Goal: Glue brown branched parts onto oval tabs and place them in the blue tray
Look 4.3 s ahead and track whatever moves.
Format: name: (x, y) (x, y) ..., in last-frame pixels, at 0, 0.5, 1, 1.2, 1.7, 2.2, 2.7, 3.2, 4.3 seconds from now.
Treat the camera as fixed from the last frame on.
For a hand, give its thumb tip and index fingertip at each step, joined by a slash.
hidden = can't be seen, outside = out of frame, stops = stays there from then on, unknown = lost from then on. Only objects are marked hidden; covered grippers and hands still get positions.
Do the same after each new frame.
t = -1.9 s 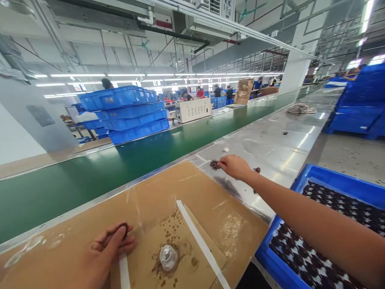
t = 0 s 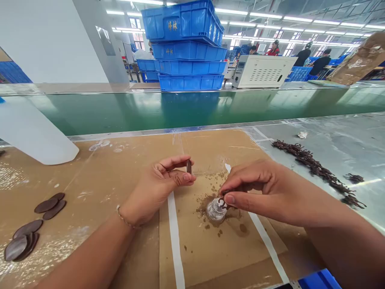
brown oval tab: (189, 167) (188, 166) (189, 166) (189, 165) (189, 165) (189, 165) (188, 165) (188, 164) (196, 170)
brown branched part: (223, 201) (218, 204) (216, 205) (216, 203) (216, 202) (216, 202) (216, 201) (221, 195) (214, 177)
left hand: (195, 173)/(191, 158) (196, 172)/(190, 158) (197, 173)/(192, 158) (195, 172)/(191, 158) (196, 171)/(191, 156) (197, 174)/(190, 156) (198, 174)/(190, 156) (197, 173)/(189, 155) (206, 176)/(198, 160)
right hand: (224, 201)/(222, 205) (219, 206)/(214, 209) (217, 207)/(213, 210) (218, 205)/(213, 208) (218, 202)/(213, 206) (217, 202)/(214, 207) (218, 202)/(215, 206) (219, 191)/(218, 194) (214, 174)/(211, 177)

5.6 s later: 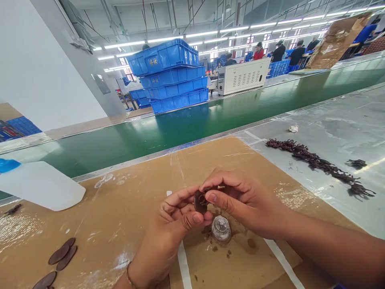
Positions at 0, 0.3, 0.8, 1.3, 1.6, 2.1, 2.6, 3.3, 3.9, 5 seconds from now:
left hand: (205, 213)/(200, 189) (204, 212)/(200, 191) (205, 212)/(201, 193) (205, 210)/(201, 199) (207, 212)/(203, 199) (208, 213)/(205, 198) stops
right hand: (208, 197)/(202, 196) (207, 203)/(199, 200) (205, 208)/(201, 207) (202, 209)/(204, 207) (202, 206)/(206, 207) (203, 205)/(206, 208) (204, 208)/(207, 207) (204, 203)/(207, 203) stops

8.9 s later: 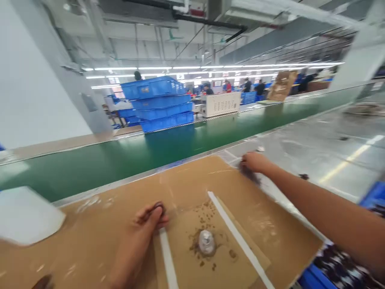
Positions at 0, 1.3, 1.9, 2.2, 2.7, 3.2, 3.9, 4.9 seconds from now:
brown oval tab: (159, 209) (162, 216) (156, 211) (159, 209) (160, 209) (160, 209) (171, 213) (184, 225)
brown branched part: hidden (202, 225) (201, 235) (202, 237) (201, 236) (200, 236) (199, 208) (186, 218)
left hand: (161, 207)/(158, 205) (165, 206)/(164, 202) (165, 209)/(160, 199) (168, 213)/(163, 199) (169, 211)/(163, 198) (170, 212)/(163, 198) (176, 217)/(171, 204) (188, 234)/(185, 212)

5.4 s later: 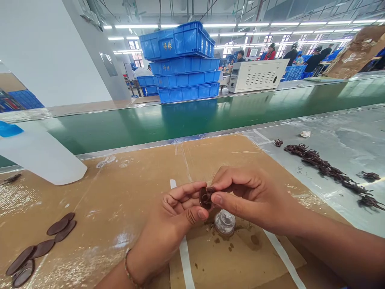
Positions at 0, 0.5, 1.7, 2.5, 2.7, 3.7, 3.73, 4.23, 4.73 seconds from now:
right hand: (213, 201)/(213, 200) (213, 203)/(219, 205) (207, 199)/(211, 206) (206, 199)/(213, 206) (206, 198)/(213, 205) (205, 201)/(212, 205) (205, 202)/(212, 204) (203, 205)/(209, 204) (204, 203)/(209, 202)

